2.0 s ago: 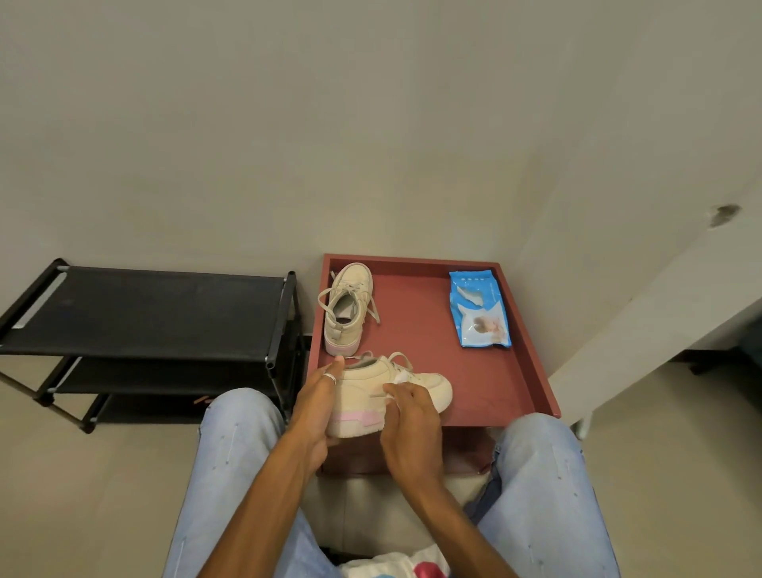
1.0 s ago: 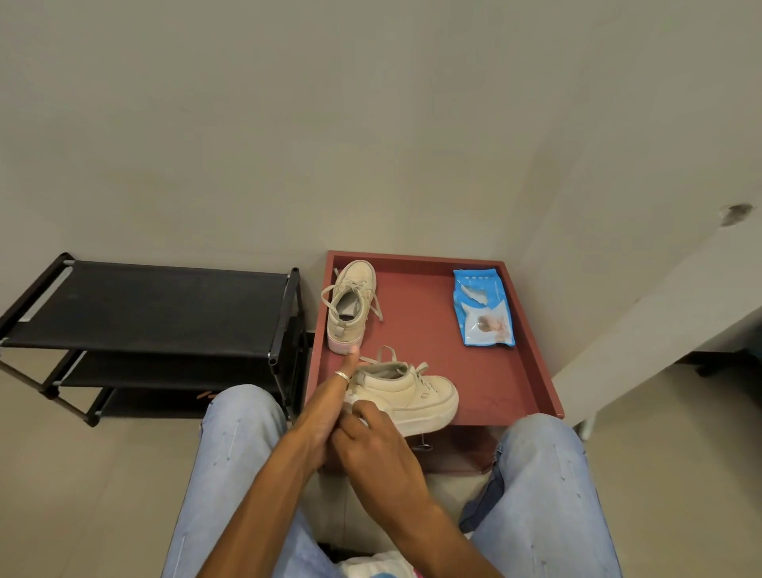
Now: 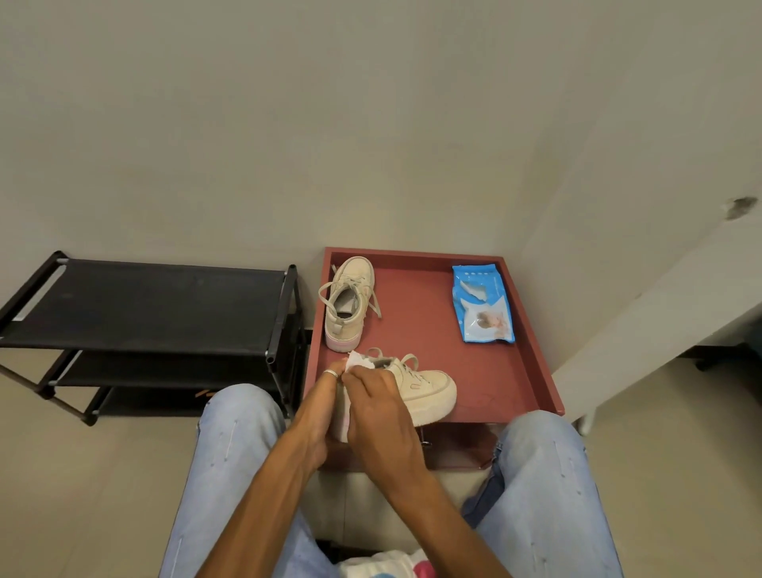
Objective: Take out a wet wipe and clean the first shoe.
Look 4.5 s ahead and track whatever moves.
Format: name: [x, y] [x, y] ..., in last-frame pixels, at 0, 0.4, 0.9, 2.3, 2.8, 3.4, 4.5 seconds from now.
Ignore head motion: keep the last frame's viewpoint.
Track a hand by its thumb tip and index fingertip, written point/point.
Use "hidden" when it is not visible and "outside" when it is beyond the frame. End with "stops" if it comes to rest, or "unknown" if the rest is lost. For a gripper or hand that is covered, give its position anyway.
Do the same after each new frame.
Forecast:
cream sneaker with pink heel: [401, 393] [386, 399] [383, 400] [386, 388] [400, 362] [438, 345] [427, 369]
white wet wipe: [357, 362] [406, 362] [395, 360] [422, 375] [429, 350] hidden hidden
left hand: [356, 365]/[373, 378] [349, 366]/[371, 377] [350, 370]/[371, 382] [342, 361]/[368, 366] [367, 364]/[388, 353] [369, 361]/[340, 330] [330, 331]/[333, 326]
right hand: [353, 406]/[344, 380] [420, 385]/[406, 367] [413, 372]/[397, 360] [434, 382]/[421, 371] [370, 426]/[413, 356] [484, 390]/[486, 341] [488, 395]/[468, 356]

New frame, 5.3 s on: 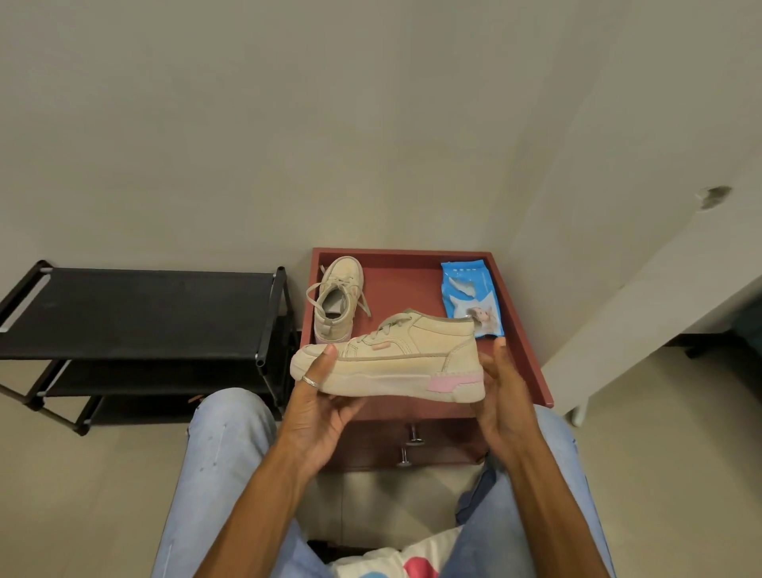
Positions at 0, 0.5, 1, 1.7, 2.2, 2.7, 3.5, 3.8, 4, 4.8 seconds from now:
cream sneaker with pink heel: [393, 361] [380, 366] [383, 376] [381, 378] [382, 379] [383, 384] [385, 384] [385, 384] [386, 384] [382, 376]
white wet wipe: hidden [373, 356] [350, 363] [351, 372] [349, 370] [332, 380] [320, 366] [338, 350] [327, 372] [403, 372]
left hand: [344, 354]/[349, 350] [362, 362]/[339, 350] [370, 408]/[338, 362] [365, 413]/[336, 363] [364, 413]/[336, 360] [348, 398]/[354, 379] [360, 390]/[351, 382] [343, 372]/[344, 388] [335, 405]/[334, 360] [371, 409]/[344, 359]
right hand: [495, 340]/[460, 346] [385, 386]/[375, 365] [369, 384]/[356, 364] [377, 403]/[359, 373] [372, 401]/[356, 374] [338, 449]/[312, 402] [331, 389]/[318, 378] [319, 371]/[313, 363] [340, 423]/[321, 388] [417, 401]/[401, 372]

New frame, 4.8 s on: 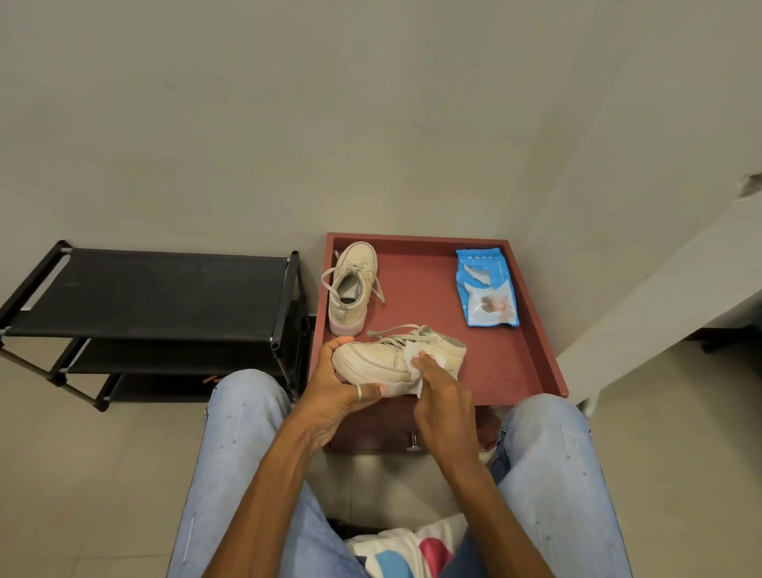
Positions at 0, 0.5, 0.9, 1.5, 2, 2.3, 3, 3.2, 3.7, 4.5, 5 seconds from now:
white wet wipe: [419, 359] [392, 359] [406, 356] [418, 360] [406, 354] [403, 351] [407, 357] [442, 357] [437, 351] [432, 345] [429, 348]
right hand: [433, 387]/[418, 358] [405, 396]/[384, 365] [412, 395]/[391, 361] [427, 377]/[421, 355] [417, 381]/[400, 363] [410, 375]/[403, 357] [423, 382]/[408, 369] [457, 376]/[446, 361] [444, 369]/[439, 354] [433, 373]/[422, 356] [438, 381]/[428, 357]

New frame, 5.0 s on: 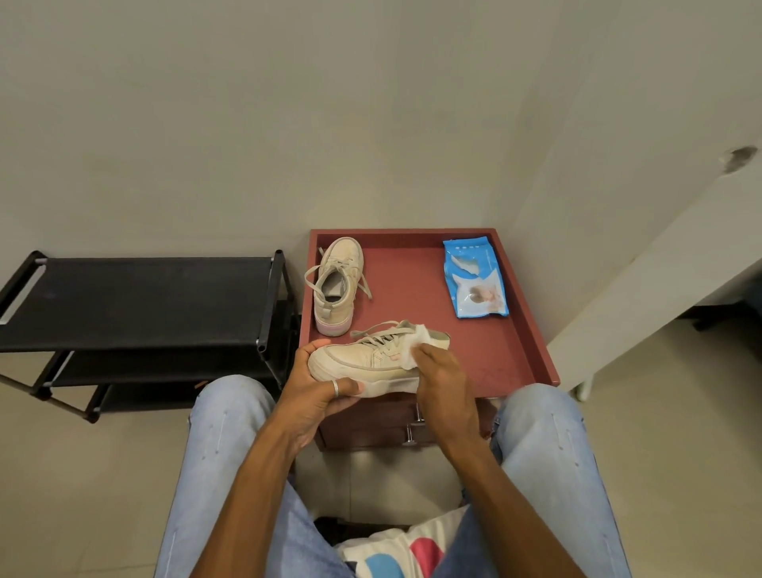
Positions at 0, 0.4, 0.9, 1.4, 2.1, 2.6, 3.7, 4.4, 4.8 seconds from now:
white wet wipe: [416, 343] [444, 332] [443, 331] [399, 349] [413, 353] [323, 357] [333, 361] [399, 356] [410, 348]
left hand: [361, 389]/[338, 346] [359, 389]/[336, 346] [358, 383]/[334, 344] [356, 377]/[330, 343] [357, 375]/[330, 344] [351, 399]/[316, 375] [342, 390]/[331, 347] [371, 384]/[334, 345] [371, 387]/[333, 347]
right hand: [426, 376]/[415, 352] [457, 354]/[449, 335] [448, 349]/[438, 330] [409, 380]/[396, 349] [437, 372]/[424, 348] [341, 385]/[319, 353] [347, 387]/[324, 363] [393, 367]/[399, 361] [412, 365]/[408, 347]

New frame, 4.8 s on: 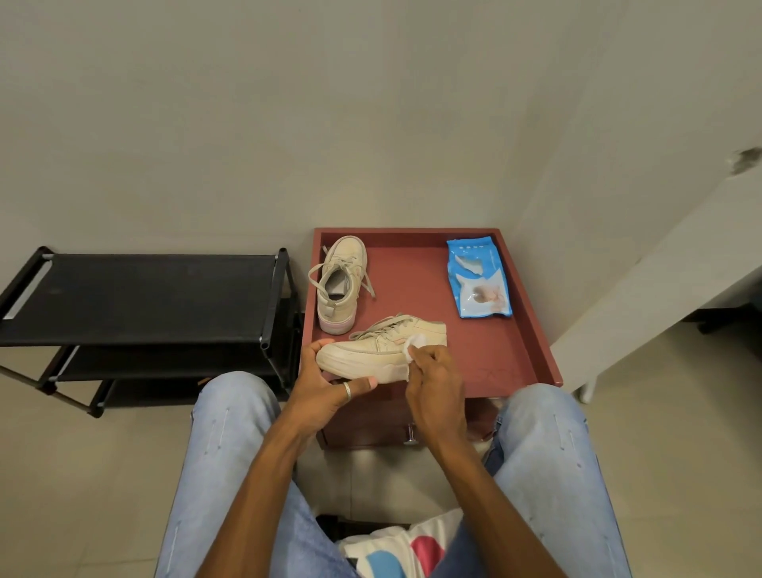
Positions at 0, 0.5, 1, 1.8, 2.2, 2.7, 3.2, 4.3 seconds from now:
white wet wipe: [413, 347] [430, 345] [435, 350] [434, 348] [451, 355] [446, 355] [454, 366] [346, 352]
left hand: [374, 386]/[336, 345] [369, 382]/[335, 346] [368, 377]/[333, 346] [368, 370]/[334, 343] [372, 378]/[338, 344] [372, 377]/[334, 342] [372, 382]/[334, 342] [363, 363]/[354, 341]
right hand: [415, 364]/[410, 346] [440, 365]/[430, 346] [438, 367]/[428, 349] [436, 357]/[430, 346] [461, 359]/[453, 345] [447, 360]/[446, 349] [448, 356]/[436, 355] [338, 408]/[346, 374]

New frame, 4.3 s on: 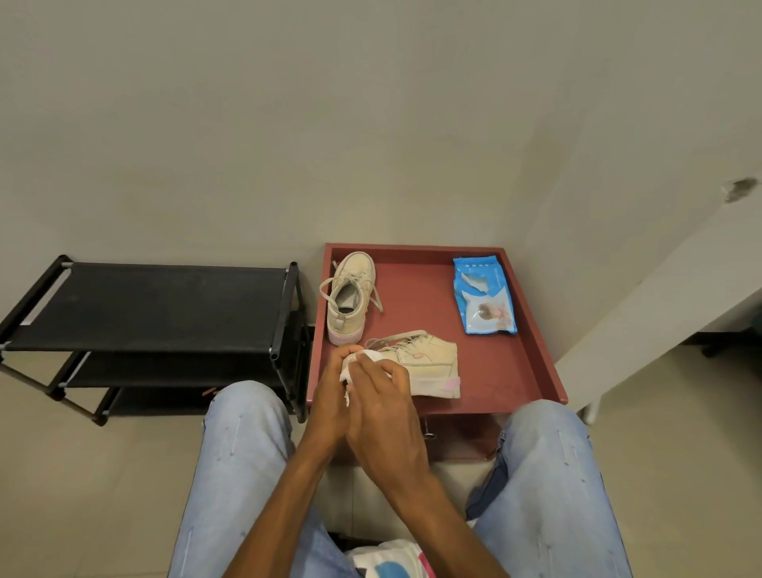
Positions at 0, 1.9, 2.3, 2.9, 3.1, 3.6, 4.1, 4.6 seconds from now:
cream sneaker with pink heel: [405, 365] [405, 363] [401, 360] [397, 358] [397, 359] [397, 357] [394, 359] [391, 358]
white wet wipe: [357, 364] hidden [414, 375] [390, 374] [399, 370] [400, 378] [442, 373] [440, 375]
left hand: [374, 375]/[365, 353] [372, 394]/[362, 351] [390, 387]/[360, 348] [379, 365]/[345, 346] [383, 370]/[347, 348] [382, 369]/[347, 346] [381, 369]/[349, 346] [375, 364]/[343, 347]

